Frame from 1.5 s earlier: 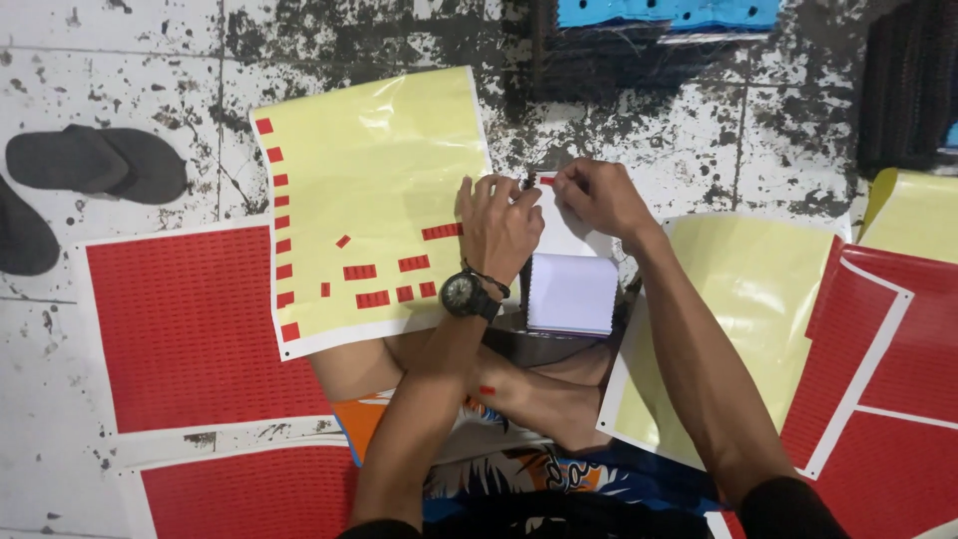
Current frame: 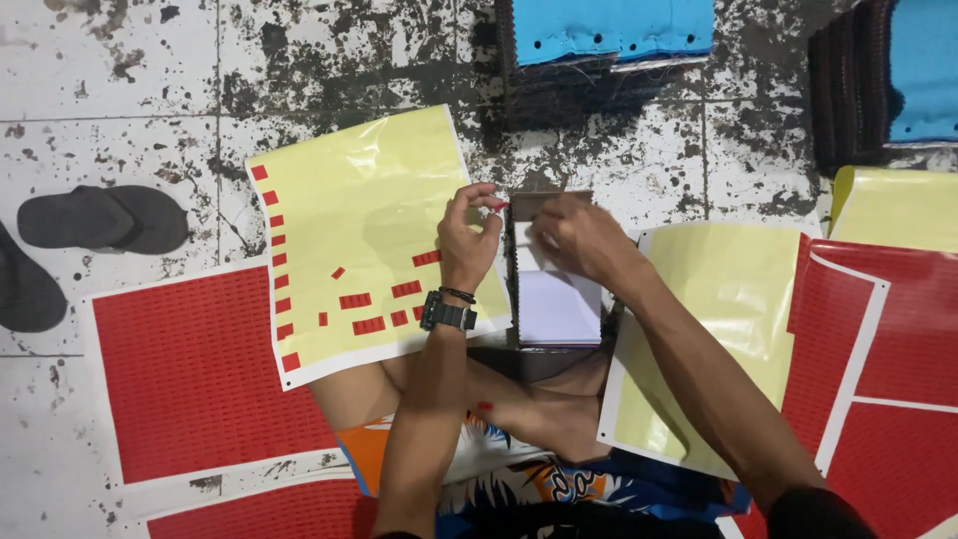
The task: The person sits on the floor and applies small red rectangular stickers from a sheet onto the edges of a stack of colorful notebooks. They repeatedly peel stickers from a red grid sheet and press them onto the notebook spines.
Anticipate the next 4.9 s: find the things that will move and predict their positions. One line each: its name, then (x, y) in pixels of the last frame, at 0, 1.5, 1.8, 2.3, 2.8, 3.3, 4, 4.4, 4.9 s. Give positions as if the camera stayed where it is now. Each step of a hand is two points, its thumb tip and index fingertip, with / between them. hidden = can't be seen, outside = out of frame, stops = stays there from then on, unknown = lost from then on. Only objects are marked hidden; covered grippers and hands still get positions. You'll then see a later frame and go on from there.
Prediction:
small red sticker: (498, 205) (521, 197) (525, 197) hidden hidden hidden hidden hidden hidden
small red sticker: hidden hidden hidden hidden hidden hidden (499, 204) (521, 217) (526, 204)
left hand: (489, 221)/(493, 191) (511, 223)/(519, 210) (513, 226)/(522, 211) (491, 223)/(491, 181) (516, 220)/(516, 183) (512, 225)/(524, 206) (487, 210)/(478, 174) (507, 216)/(500, 180) (520, 221)/(518, 214)
right hand: (541, 239)/(539, 236) (532, 209)/(540, 216) (546, 205)/(548, 182) (537, 243)/(542, 236) (539, 211)/(539, 212) (534, 204)/(541, 211) (541, 243)/(542, 235) (533, 225)/(533, 222) (538, 205)/(537, 207)

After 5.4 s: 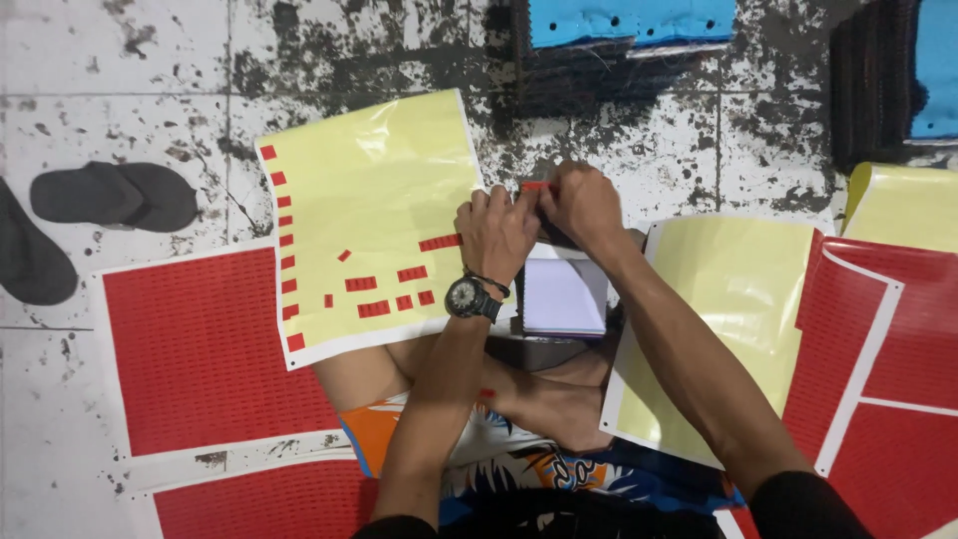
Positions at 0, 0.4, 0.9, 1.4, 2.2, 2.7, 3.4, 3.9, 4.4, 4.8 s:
small red sticker: hidden hidden hidden hidden hidden hidden (515, 235) (529, 220) (536, 188) (535, 186)
left hand: (529, 213)/(529, 200) (519, 204)/(524, 192) (515, 176)/(526, 162) (525, 203)/(517, 190) (528, 210)/(535, 197) (497, 182)/(507, 173) (483, 179)/(512, 168) (523, 201)/(515, 186) (529, 210)/(525, 198) (532, 213)/(531, 206)
right hand: (538, 189)/(562, 200) (549, 194)/(553, 194) (527, 243)/(525, 239) (545, 206)/(544, 210) (552, 194)/(551, 172) (546, 242)/(547, 235) (517, 249)/(516, 247) (543, 227)/(538, 227) (544, 197)/(545, 198) (561, 196)/(563, 173)

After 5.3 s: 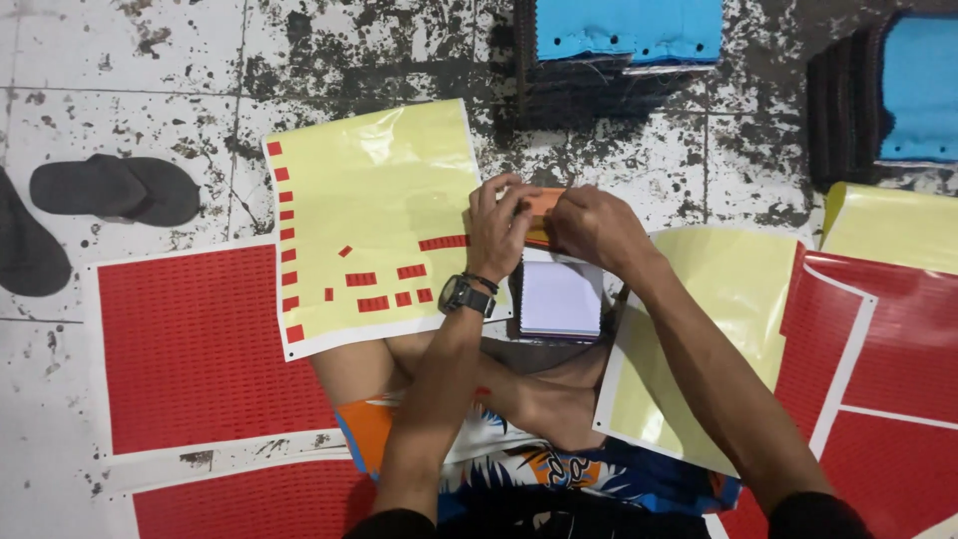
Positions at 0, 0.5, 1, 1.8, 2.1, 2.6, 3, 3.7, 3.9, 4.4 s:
small red sticker: hidden hidden hidden hidden hidden (766, 339) (791, 346) (826, 303) (819, 290) (855, 304)
left hand: (527, 213)/(538, 195) (510, 195)/(510, 191) (509, 183)/(508, 181) (523, 198)/(533, 212) (656, 280)/(682, 270) (762, 376)/(796, 333) (806, 361)/(791, 339) (778, 335)/(825, 303) (820, 351)/(806, 283) (782, 336)/(875, 308)
right hand: (557, 227)/(560, 221) (562, 236)/(561, 197) (568, 225)/(559, 205) (573, 321)/(564, 286) (808, 331)/(820, 306) (756, 348)/(769, 344) (769, 365)/(784, 347) (754, 343)/(770, 333) (782, 374)/(789, 346) (748, 333)/(755, 326)

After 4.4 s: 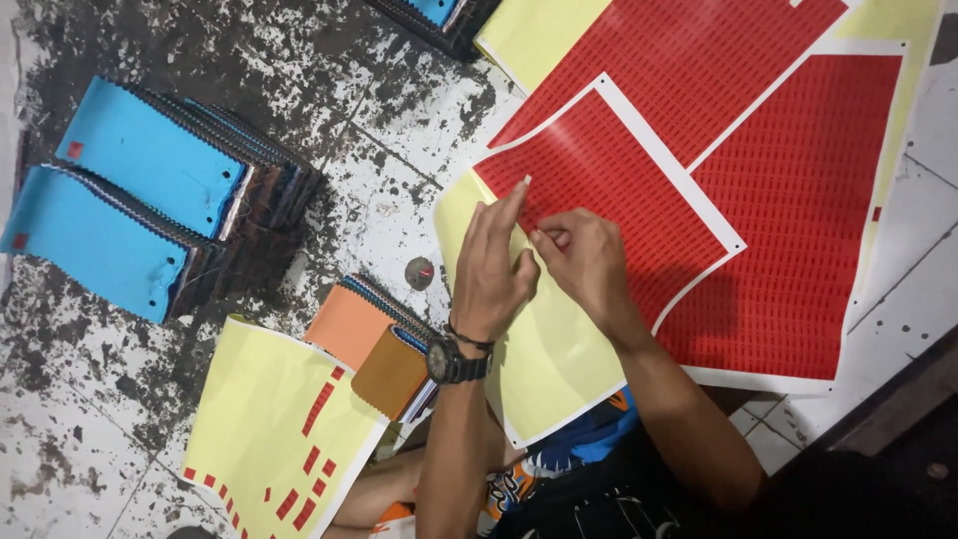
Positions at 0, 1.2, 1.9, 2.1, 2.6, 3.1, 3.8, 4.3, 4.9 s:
small red sticker: (527, 180) (456, 167) (465, 164) (423, 166) hidden hidden hidden hidden hidden
small red sticker: hidden hidden hidden hidden hidden hidden (515, 207) (397, 278) (311, 346)
small red sticker: hidden hidden hidden hidden hidden hidden (458, 242) (373, 349) hidden
left hand: (527, 247)/(525, 182) (506, 214)/(444, 163) (528, 223)/(466, 175) (491, 214)/(440, 164) (505, 205)/(448, 139) (479, 187)/(415, 155) (427, 178)/(401, 163) (320, 302)/(343, 277) (277, 396)/(276, 371)
right hand: (537, 241)/(539, 227) (530, 230)/(538, 211) (536, 245)/(528, 208) (522, 221)/(536, 203) (527, 216)/(531, 203) (520, 198)/(541, 181) (518, 216)/(522, 208) (396, 287)/(402, 263) (324, 346)/(319, 344)

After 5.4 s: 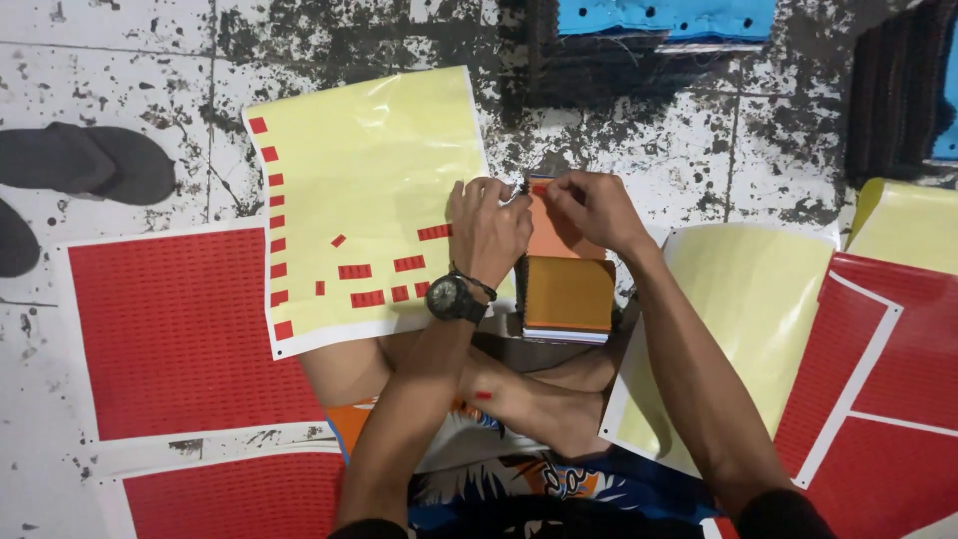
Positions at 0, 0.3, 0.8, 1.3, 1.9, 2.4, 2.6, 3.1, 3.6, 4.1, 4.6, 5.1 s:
left hand: (522, 211)/(524, 204) (522, 209)/(525, 202) (521, 216)/(537, 192) (498, 201)/(506, 153) (518, 202)/(534, 159) (513, 203)/(531, 195) (514, 204)/(531, 198) (510, 203)/(529, 183) (500, 200)/(513, 162) (516, 210)/(534, 167) (515, 209)/(535, 195) (505, 204)/(525, 182)
right hand: (551, 192)/(549, 192) (552, 189)/(554, 193) (552, 185)/(560, 174) (545, 214)/(549, 216) (552, 199)/(549, 192) (549, 192)/(548, 192) (545, 194)/(544, 196) (563, 194)/(562, 186) (551, 246)/(550, 225) (551, 212)/(549, 210) (542, 190)/(545, 198) (551, 197)/(553, 192)

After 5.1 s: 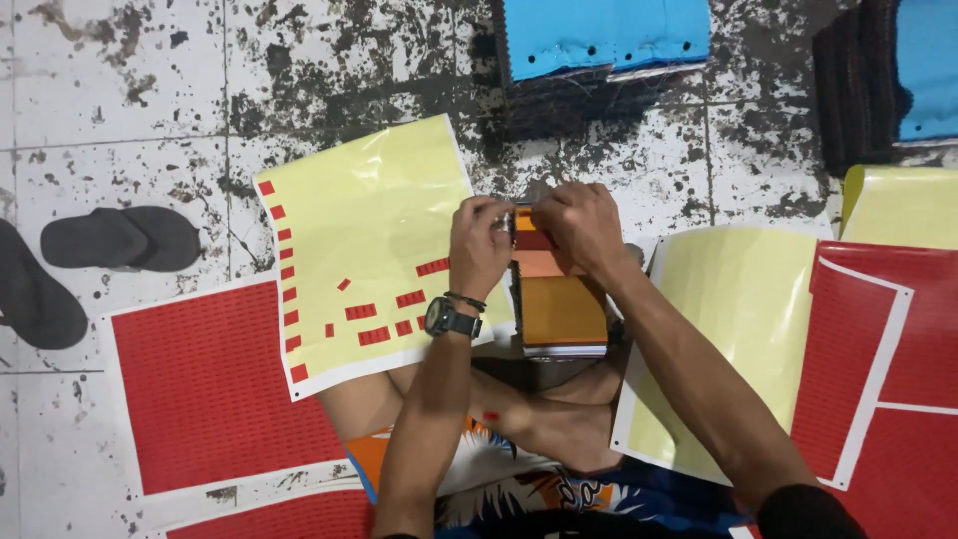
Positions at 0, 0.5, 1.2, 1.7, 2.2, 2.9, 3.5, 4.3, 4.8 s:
small red sticker: hidden (495, 260) hidden hidden (493, 250) (518, 256) (527, 215) hidden hidden
left hand: (495, 232)/(512, 209) (504, 222)/(499, 187) (525, 232)/(521, 225) (524, 236)/(524, 220) (489, 212)/(492, 205) (510, 197)/(520, 190) (523, 236)/(508, 223) (521, 236)/(518, 216) (493, 201)/(510, 194)
right hand: (539, 220)/(540, 215) (534, 232)/(534, 228) (534, 217)/(537, 224) (541, 212)/(545, 197) (554, 241)/(544, 216) (521, 258)/(518, 255) (537, 217)/(539, 220) (540, 223)/(546, 220) (531, 262)/(525, 247)

